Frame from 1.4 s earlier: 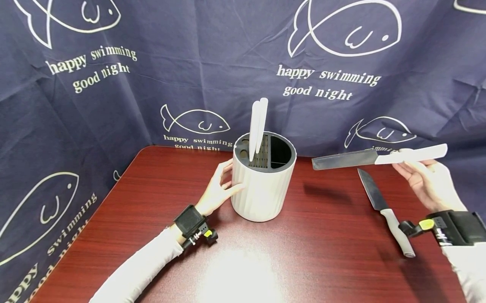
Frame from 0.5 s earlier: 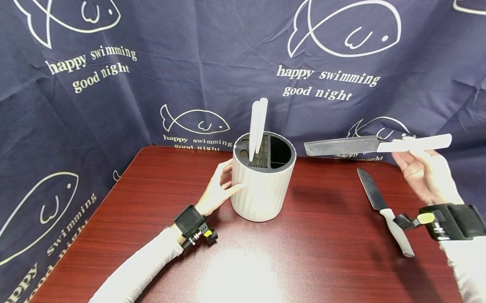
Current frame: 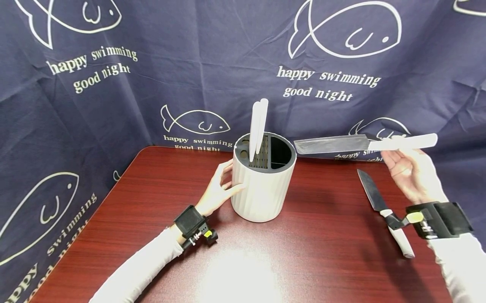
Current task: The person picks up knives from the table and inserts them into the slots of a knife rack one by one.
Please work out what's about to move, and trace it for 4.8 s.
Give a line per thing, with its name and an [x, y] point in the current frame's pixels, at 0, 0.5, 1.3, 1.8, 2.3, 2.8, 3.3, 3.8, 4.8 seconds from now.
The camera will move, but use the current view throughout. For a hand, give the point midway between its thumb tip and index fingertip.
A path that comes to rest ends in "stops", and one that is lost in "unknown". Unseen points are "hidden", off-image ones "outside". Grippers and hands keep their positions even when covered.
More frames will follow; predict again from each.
white-handled knife with rectangular blade: [368, 144] [354, 143] [337, 141] [332, 140] [329, 131] [326, 125] [321, 123] [315, 121] [311, 119]
right hand: [398, 142] [384, 141] [365, 137] [359, 135] [358, 122] [355, 114] [349, 110] [339, 103] [332, 99]

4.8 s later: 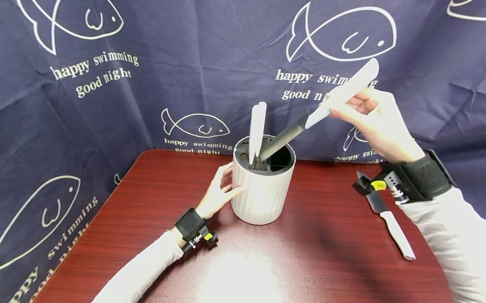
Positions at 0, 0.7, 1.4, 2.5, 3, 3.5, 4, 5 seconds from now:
white-handled knife with rectangular blade: [309, 121] [289, 129] [273, 145] [266, 154] [265, 152] stops
right hand: [329, 102] [299, 114] [277, 132] [267, 145] [265, 145] [264, 143] [273, 143] [321, 157]

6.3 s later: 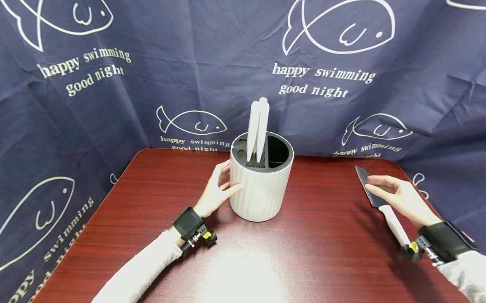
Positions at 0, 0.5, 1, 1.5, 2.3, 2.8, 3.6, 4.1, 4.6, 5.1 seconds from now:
white-handled knife with pointed santoku blade: [383, 206] [383, 206] [383, 206] [383, 206] [383, 207] [382, 206] [383, 207] [383, 207] [388, 203] [391, 197]
right hand: [368, 185] [386, 194] [396, 203] [397, 213] [395, 220] [395, 224] [393, 231] [399, 230] [408, 225] [415, 216]

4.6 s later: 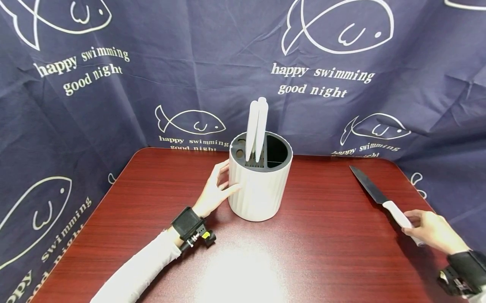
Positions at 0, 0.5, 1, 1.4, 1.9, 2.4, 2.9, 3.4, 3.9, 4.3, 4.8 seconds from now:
white-handled knife with pointed santoku blade: [387, 203] [389, 196] [392, 188] [393, 181] [393, 174] [391, 171] [385, 169] [372, 172] [360, 177] [350, 181] [338, 188]
right hand: [407, 224] [413, 215] [419, 205] [418, 194] [421, 182] [426, 173] [422, 167] [409, 167] [396, 168] [387, 170] [371, 172]

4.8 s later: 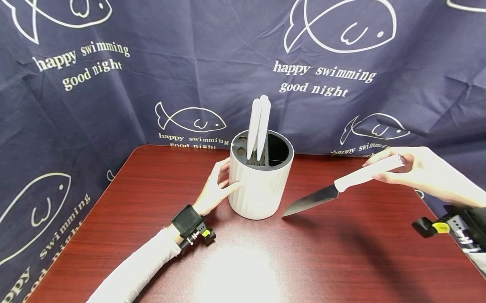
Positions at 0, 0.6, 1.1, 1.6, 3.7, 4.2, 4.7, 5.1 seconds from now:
white-handled knife with pointed santoku blade: [339, 187] [331, 189] [328, 190] [324, 190] [319, 190] stops
left hand: [233, 171] [228, 167] [222, 159] [257, 162] [332, 187] [329, 183] [330, 186] [329, 187]
right hand: [372, 171] [362, 171] [358, 171] [355, 170] [345, 168] [344, 164] [338, 171] [338, 173]

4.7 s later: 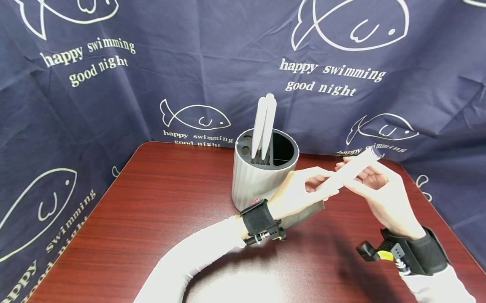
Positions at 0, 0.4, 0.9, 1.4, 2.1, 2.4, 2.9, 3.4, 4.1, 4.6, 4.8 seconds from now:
white-handled knife with pointed santoku blade: [323, 190] [323, 193] [328, 193] [338, 190] [354, 185] [362, 184] [374, 180] [388, 172] [382, 142] [367, 130] [362, 127]
left hand: [336, 187] [335, 188] [321, 186] [286, 199] [229, 182] [223, 173] [233, 170] [237, 171] stops
right hand: [345, 172] [345, 174] [359, 173] [372, 170] [396, 166] [405, 165] [421, 164] [439, 159] [436, 126] [418, 109] [412, 104]

